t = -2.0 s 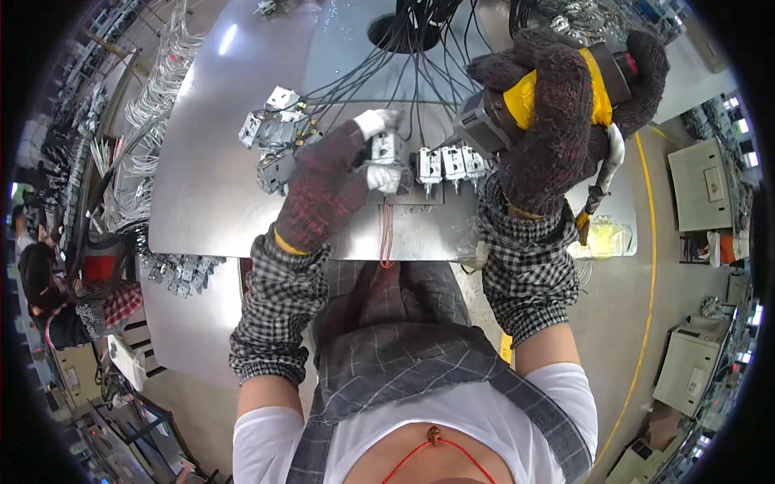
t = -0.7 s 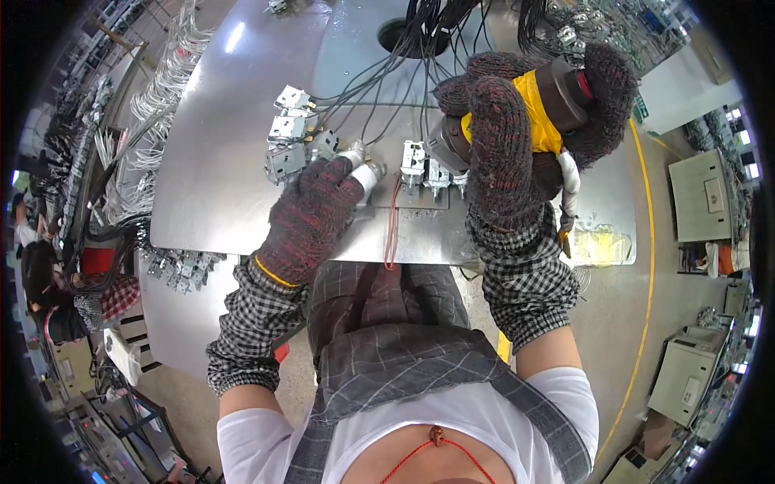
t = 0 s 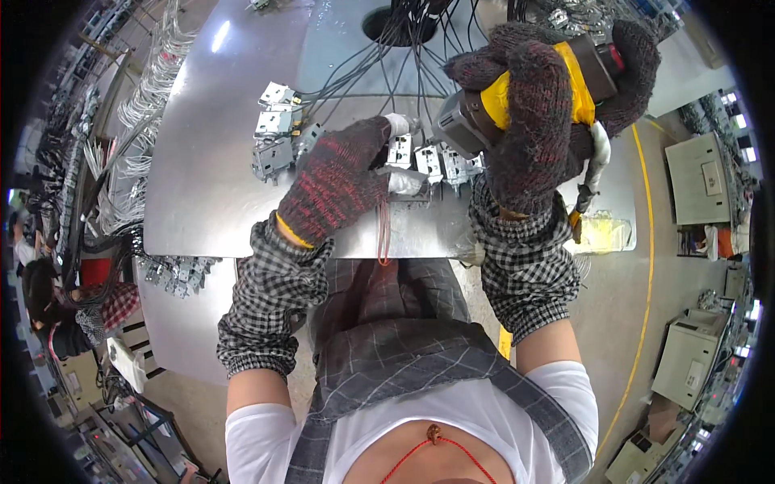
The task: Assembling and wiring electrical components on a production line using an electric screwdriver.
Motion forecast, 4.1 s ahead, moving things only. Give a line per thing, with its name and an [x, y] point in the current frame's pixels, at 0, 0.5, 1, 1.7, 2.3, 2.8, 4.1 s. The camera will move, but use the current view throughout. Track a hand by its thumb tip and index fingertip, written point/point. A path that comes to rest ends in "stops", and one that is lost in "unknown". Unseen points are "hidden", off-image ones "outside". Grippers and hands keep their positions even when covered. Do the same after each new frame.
electric screwdriver with yellow tape: [523, 97] [507, 106] [510, 101] [523, 95] [505, 103] [502, 108] [530, 95]
metal thermostat with black lead: [398, 151] [426, 173] stops
metal thermostat with black lead: hidden [335, 157] [353, 190] [407, 151] [401, 160] stops
metal thermostat with black lead: [274, 123] [274, 123] [274, 123] [274, 123] [279, 123] [282, 119] [379, 146]
left hand: [421, 183]/[409, 125] [314, 163]/[295, 107] [390, 207]/[363, 147] [428, 191]/[412, 128] [291, 135]/[271, 105] [292, 129]/[282, 88] [404, 175]/[396, 115]
right hand: [537, 70]/[628, 39] [505, 51]/[603, 20] [531, 82]/[607, 59] [527, 63]/[563, 20] [461, 80]/[508, 21] [517, 99]/[607, 49] [563, 65]/[609, 41]

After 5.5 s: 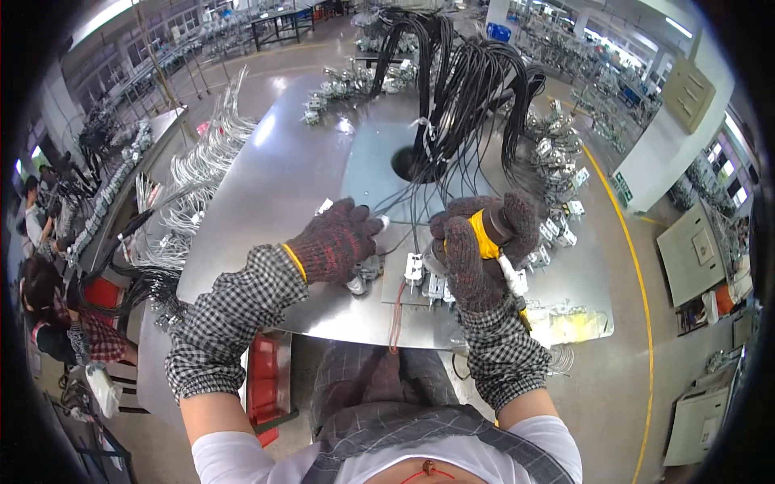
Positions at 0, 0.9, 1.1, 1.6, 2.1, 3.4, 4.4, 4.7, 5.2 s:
electric screwdriver with yellow tape: [475, 237] [521, 228] [507, 224] [487, 221] [484, 220] [472, 219] [501, 219] [493, 222] [483, 221]
metal thermostat with black lead: hidden [413, 259] [420, 260] [409, 259] [408, 257] [435, 261] stops
metal thermostat with black lead: hidden hidden hidden hidden hidden [360, 259] [400, 257] [408, 257] [415, 261]
left hand: [352, 267]/[361, 245] [422, 276]/[416, 233] [426, 282]/[423, 240] [411, 280]/[411, 241] [414, 284]/[413, 243] [364, 284]/[356, 249] [406, 275]/[402, 232] [414, 280]/[413, 242] [422, 286]/[420, 247]
right hand: [448, 227]/[475, 197] [530, 200]/[570, 171] [523, 195]/[566, 165] [483, 199]/[544, 164] [484, 198]/[542, 166] [465, 207]/[521, 167] [514, 209]/[566, 168] [506, 208]/[555, 173] [468, 204]/[528, 158]

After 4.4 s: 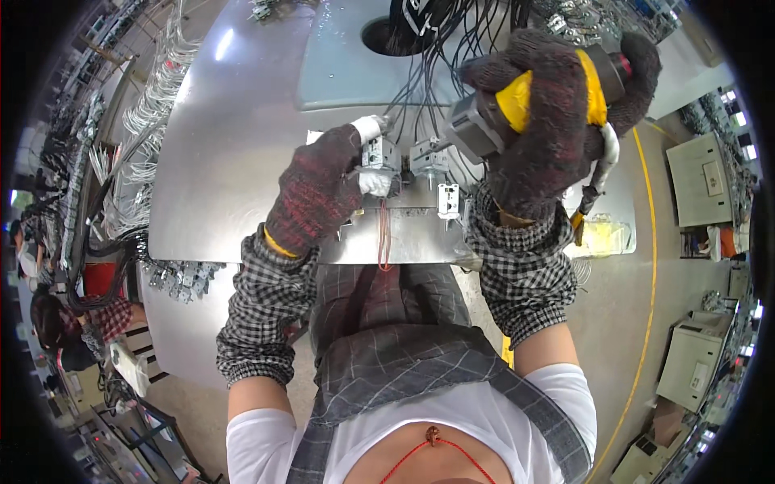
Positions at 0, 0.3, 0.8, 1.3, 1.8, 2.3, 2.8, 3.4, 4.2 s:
electric screwdriver with yellow tape: [535, 99] [518, 103] [506, 100] [492, 97] [478, 114] [478, 106] [512, 89] [505, 93] [504, 116]
metal thermostat with black lead: [380, 155] [392, 153] [403, 157] stops
metal thermostat with black lead: hidden hidden hidden [339, 211] [339, 211] [338, 210] [371, 178] [399, 152] [419, 161]
left hand: [392, 177]/[381, 120] [405, 183]/[398, 132] [416, 190]/[409, 138] [361, 152]/[345, 88] [355, 188]/[345, 147] [361, 193]/[349, 147] [410, 215]/[378, 139] [418, 191]/[399, 130] [416, 186]/[412, 132]
right hand: [563, 85]/[632, 45] [545, 83]/[607, 49] [480, 71]/[577, 14] [447, 36]/outside [466, 81]/[555, 41] [517, 84]/[517, 49] [506, 46]/[566, 10] [505, 62]/[590, 25] [491, 93]/[528, 64]

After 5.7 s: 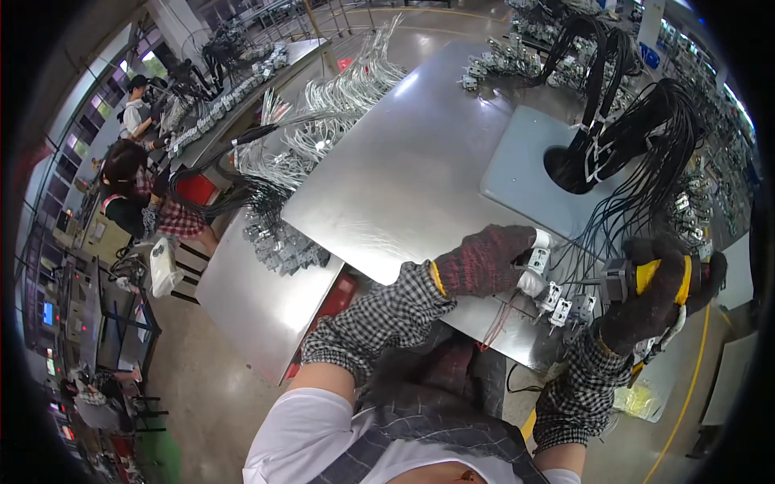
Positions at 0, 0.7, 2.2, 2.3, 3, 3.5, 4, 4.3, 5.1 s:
electric screwdriver with yellow tape: [654, 278] [620, 249] [627, 260] [626, 260] [620, 261] [666, 285] [639, 266] [639, 264] [624, 263]
metal thermostat with black lead: hidden hidden [491, 260] [489, 263] [513, 266] [555, 272] [550, 270] [543, 268] [543, 270]
left hand: [540, 295]/[552, 245] [538, 300]/[546, 259] [488, 284]/[502, 247] [484, 283]/[501, 246] [510, 290]/[529, 245] [548, 299]/[565, 251] [544, 299]/[556, 255] [537, 298]/[549, 253] [538, 301]/[555, 240]
right hand: [664, 258]/[700, 245] [609, 252]/[612, 216] [667, 269]/[662, 219] [669, 269]/[659, 217] [631, 250]/[638, 214] [682, 269]/[710, 246] [650, 250]/[700, 231] [646, 247]/[701, 238] [597, 258]/[636, 226]

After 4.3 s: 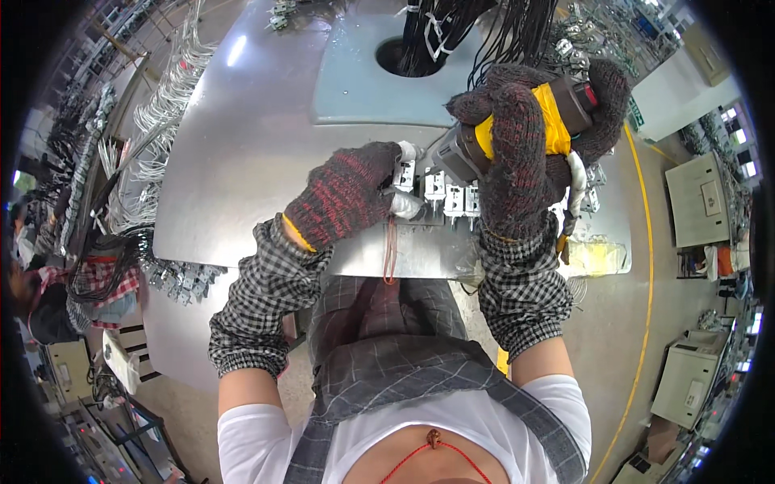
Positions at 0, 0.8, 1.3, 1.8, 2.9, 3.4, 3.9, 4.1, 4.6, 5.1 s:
electric screwdriver with yellow tape: [513, 126] [491, 131] [652, 186] [689, 258] [675, 220] [587, 156] [657, 209] [664, 229] [580, 143] [565, 146]
metal thermostat with black lead: [404, 174] [406, 176] [439, 220] [439, 220] hidden hidden hidden hidden hidden hidden
tied bundle of black-wired thermostats: [515, 34] [515, 34] [515, 34] [539, 42] [84, 289] [125, 386] [124, 275] [119, 269] [117, 275] [115, 283]
left hand: [413, 209]/[408, 153] [418, 211]/[410, 136] [415, 244]/[423, 166] outside unknown
right hand: [512, 100]/[601, 69] [449, 140]/[490, 80] [696, 199]/[717, 146] [724, 289]/[747, 235] [727, 227]/[736, 188] [645, 135]/[634, 104] [702, 224]/[687, 172] [702, 226]/[686, 183] [615, 115]/[623, 88] [582, 121]/[586, 100]

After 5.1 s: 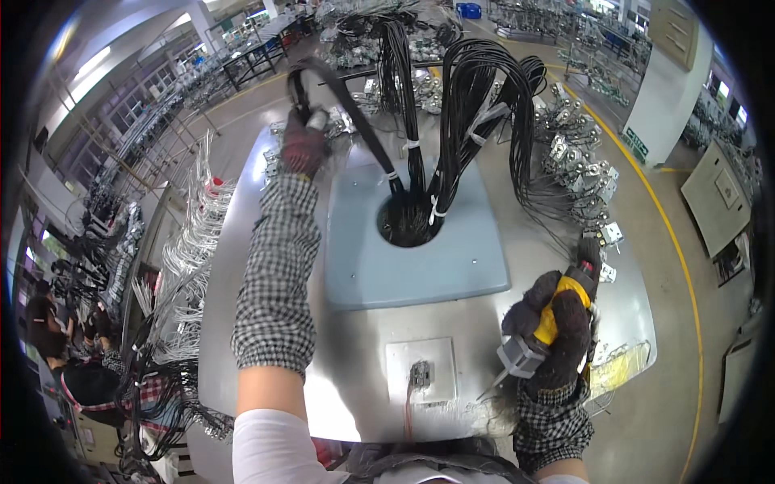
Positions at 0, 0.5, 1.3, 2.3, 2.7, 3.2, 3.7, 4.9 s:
electric screwdriver with yellow tape: [551, 321] [538, 315] [506, 322] [518, 291] [513, 319] [491, 357] [467, 383] [514, 367]
tied bundle of black-wired thermostats: [303, 103] [288, 188] [340, 243] [316, 311] stops
metal thermostat with black lead: hidden hidden [361, 385] [322, 405] [403, 400] [406, 396] [398, 413] [398, 413]
metal thermostat with black lead: hidden hidden hidden hidden [344, 363] [344, 363] [349, 366] [399, 400]
left hand: [326, 110]/[319, 108] [332, 209]/[326, 169] [404, 158]/[369, 125] [307, 401]/[310, 363] [417, 393]/[411, 348] [432, 389]/[417, 346] [348, 364]/[354, 332] [408, 391]/[393, 364]
right hand: [566, 295]/[574, 251] [541, 287]/[527, 276] [504, 295]/[487, 291] [538, 261]/[523, 236] [512, 307]/[507, 266] [480, 364]/[526, 290] [431, 379]/[537, 320] [512, 364]/[605, 290]

